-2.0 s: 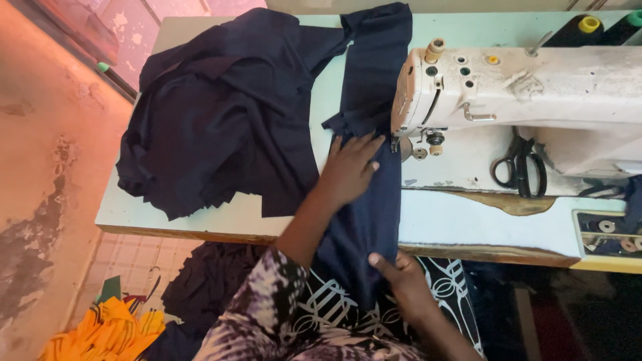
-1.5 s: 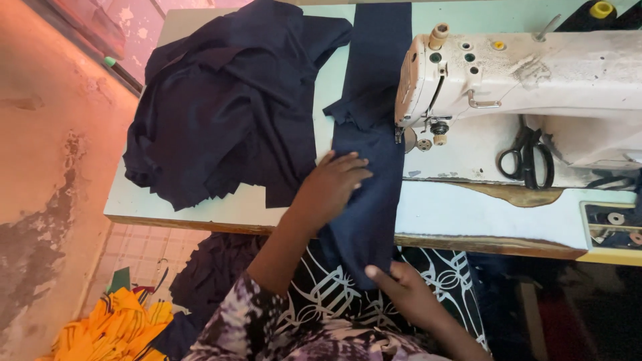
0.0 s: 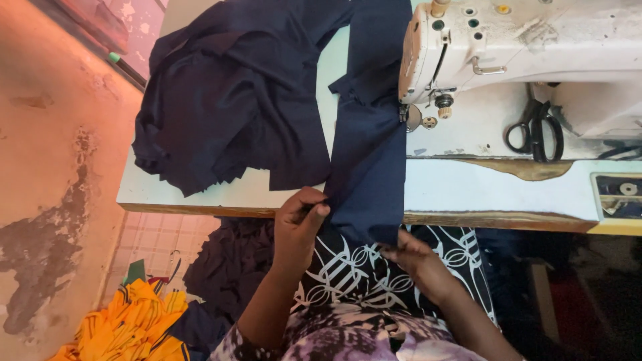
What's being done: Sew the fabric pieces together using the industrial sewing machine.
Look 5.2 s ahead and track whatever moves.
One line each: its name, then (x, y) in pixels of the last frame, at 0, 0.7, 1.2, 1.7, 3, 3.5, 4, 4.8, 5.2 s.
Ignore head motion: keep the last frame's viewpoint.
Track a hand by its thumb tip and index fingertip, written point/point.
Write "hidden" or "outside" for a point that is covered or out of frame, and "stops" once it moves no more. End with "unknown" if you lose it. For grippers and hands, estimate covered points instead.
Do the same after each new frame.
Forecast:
navy fabric piece: (369, 172) (363, 166) (362, 135) (371, 139) stops
navy fabric piece: hidden hidden hidden (326, 152) (384, 290) (399, 278) (408, 270) (386, 267) (373, 285)
navy fabric piece: hidden hidden hidden hidden hidden hidden hidden (255, 106) (305, 119)
pile of navy fabric pieces: (231, 100) (231, 100) (231, 100) (231, 100) (240, 103) (238, 112) (216, 99) (177, 123) (177, 123)
left hand: (332, 209)/(330, 212) (385, 230)/(387, 229) (387, 179)/(389, 162) (348, 223)/(352, 227) (278, 50)/(268, 32) (204, 15)/(195, 11) (193, 31)/(168, 7) (206, 150)/(208, 155) (278, 199)/(283, 218)
right hand: (385, 252)/(375, 233) (386, 234)/(372, 255) (372, 247)/(362, 255) (385, 246)/(378, 246) (438, 313)/(445, 316) unknown

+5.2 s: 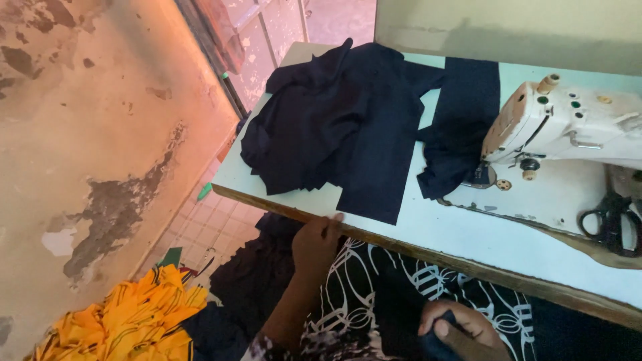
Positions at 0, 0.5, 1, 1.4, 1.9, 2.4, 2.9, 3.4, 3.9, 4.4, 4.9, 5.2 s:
navy fabric piece: (413, 319) (426, 312) (432, 349) (462, 336) (474, 337) (513, 248) (510, 191) (489, 174) (450, 218) (420, 254) (427, 253) (429, 251)
navy fabric piece: (381, 155) (386, 145) (482, 255) (445, 259) (452, 261) (507, 240) (509, 184) (488, 168) (451, 213) (421, 251) (428, 251) (430, 249)
left hand: (340, 216)/(338, 236) (366, 192)/(364, 185) (469, 273)/(482, 270) (479, 267)/(473, 269) (487, 275)/(505, 273) (576, 133)/(603, 104) outside outside (490, 108)/(523, 80) (454, 193)/(462, 185) (476, 223)/(472, 192) (482, 219)/(472, 187)
right hand: (434, 318)/(419, 327) (443, 263)/(421, 265) (463, 329)/(446, 328) (478, 284)/(483, 229) (493, 278)/(490, 234) (507, 328)/(495, 307) (501, 285)/(491, 276) (472, 270)/(497, 251) (408, 317)/(411, 312) (398, 326)/(404, 332) (399, 321)/(405, 326) (403, 316)/(399, 311)

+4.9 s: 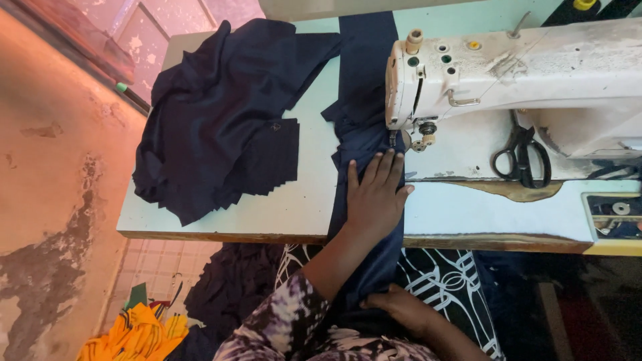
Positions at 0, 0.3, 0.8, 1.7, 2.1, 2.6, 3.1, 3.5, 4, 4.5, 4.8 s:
navy fabric piece: (369, 231) (370, 229) (366, 225) (373, 204) (365, 198) (362, 155) (354, 134) stops
navy fabric piece: (369, 229) (370, 227) (366, 223) (373, 204) (365, 198) (362, 155) (354, 134) stops
navy fabric piece: hidden hidden hidden hidden hidden hidden hidden (248, 159) (318, 234) (375, 334) (387, 342)
left hand: (410, 186)/(400, 155) (414, 181)/(398, 151) (405, 185)/(399, 151) (380, 165)/(373, 133) (387, 217)/(389, 189) (386, 150)/(383, 126) (322, 128)/(323, 115) (217, 172)/(216, 178) (361, 255)/(368, 269) (372, 276)/(355, 301) (382, 311)/(385, 303)
right hand: (361, 303)/(368, 306) (364, 297)/(360, 292) (366, 293)/(361, 287) (380, 266)/(388, 281) (387, 250)/(369, 280) (382, 254)/(363, 283) (387, 254)/(365, 283) (370, 257)/(360, 283) (379, 282)/(371, 231) (417, 285)/(402, 267) (439, 264)/(407, 272)

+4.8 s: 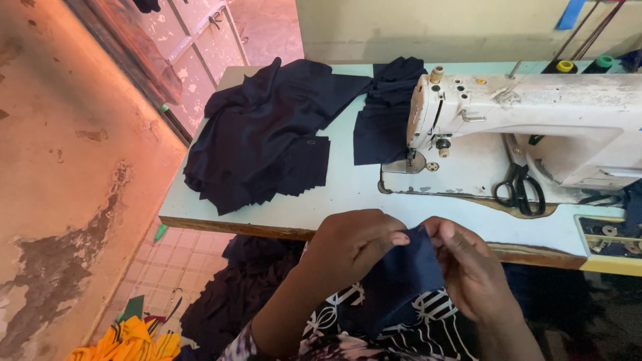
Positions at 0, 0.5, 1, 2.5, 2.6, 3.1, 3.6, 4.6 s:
navy fabric piece: (401, 281) (431, 243) (385, 246) (364, 220) (373, 238) (376, 245) (375, 241) (374, 225)
left hand: (403, 237)/(402, 244) (388, 242)/(399, 214) (371, 191)/(374, 210) (373, 137)/(380, 144) (388, 168)/(392, 170) (404, 193)/(403, 171) (413, 196)/(409, 170) (371, 230)/(377, 212)
right hand: (445, 224)/(418, 236) (533, 202)/(522, 203) unknown

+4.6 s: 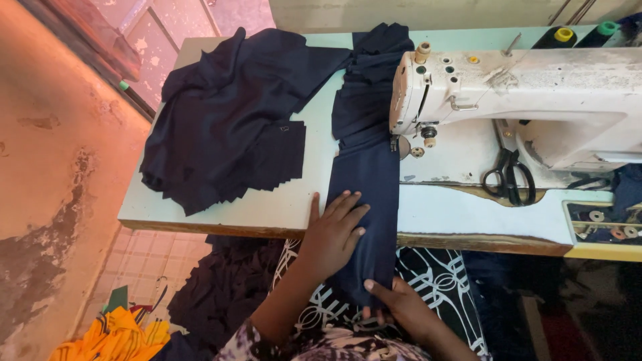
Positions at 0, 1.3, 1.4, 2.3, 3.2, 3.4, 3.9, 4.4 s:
navy fabric piece: (365, 221) (362, 147) (353, 146) (347, 141) stops
navy fabric piece: hidden hidden hidden (269, 130) (362, 328) (391, 294) (500, 326) (388, 300)
left hand: (362, 229)/(368, 208) (366, 130)/(359, 112) (339, 132)/(337, 121) (248, 187)/(254, 195) (383, 286)/(333, 285) (368, 263)/(327, 267) outside (431, 261)/(424, 230)
right hand: (365, 280)/(365, 298) (377, 211)/(382, 189) (382, 216)/(384, 196) (377, 248)/(374, 210) (394, 279)/(388, 274) (483, 251)/(493, 239) (556, 234)/(553, 221) (472, 259)/(439, 215)

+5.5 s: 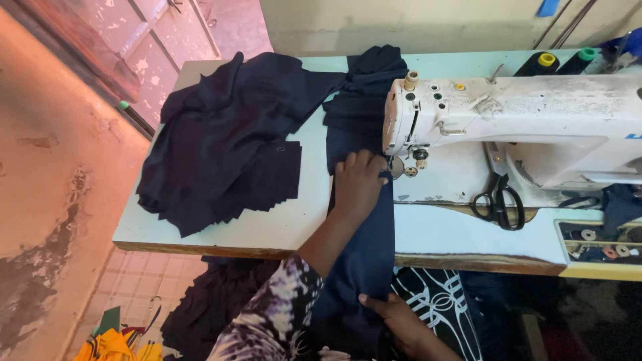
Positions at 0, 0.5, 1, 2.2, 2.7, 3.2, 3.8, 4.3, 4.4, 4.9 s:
navy fabric piece: (361, 251) (356, 248) (356, 233) (349, 198) (352, 204) (356, 206) (350, 176) (351, 154) stops
navy fabric piece: hidden hidden hidden hidden hidden hidden hidden (259, 167) (257, 167) (263, 129)
left hand: (381, 181)/(382, 170) (395, 204)/(387, 175) (379, 231)/(378, 203) (355, 238)/(352, 244) (359, 255)/(351, 251) (372, 242)/(373, 222) (364, 205)/(365, 178) (242, 179)/(222, 166) (226, 179)/(211, 177) (227, 173)/(232, 188)
right hand: (359, 296)/(353, 296) (352, 293)/(347, 287) (359, 280)/(351, 277) (370, 279)/(362, 298) (363, 263)/(363, 266) (392, 260)/(381, 277) (375, 251)/(373, 233) (385, 246)/(380, 227) (384, 243)/(382, 225) (393, 248)/(390, 234)

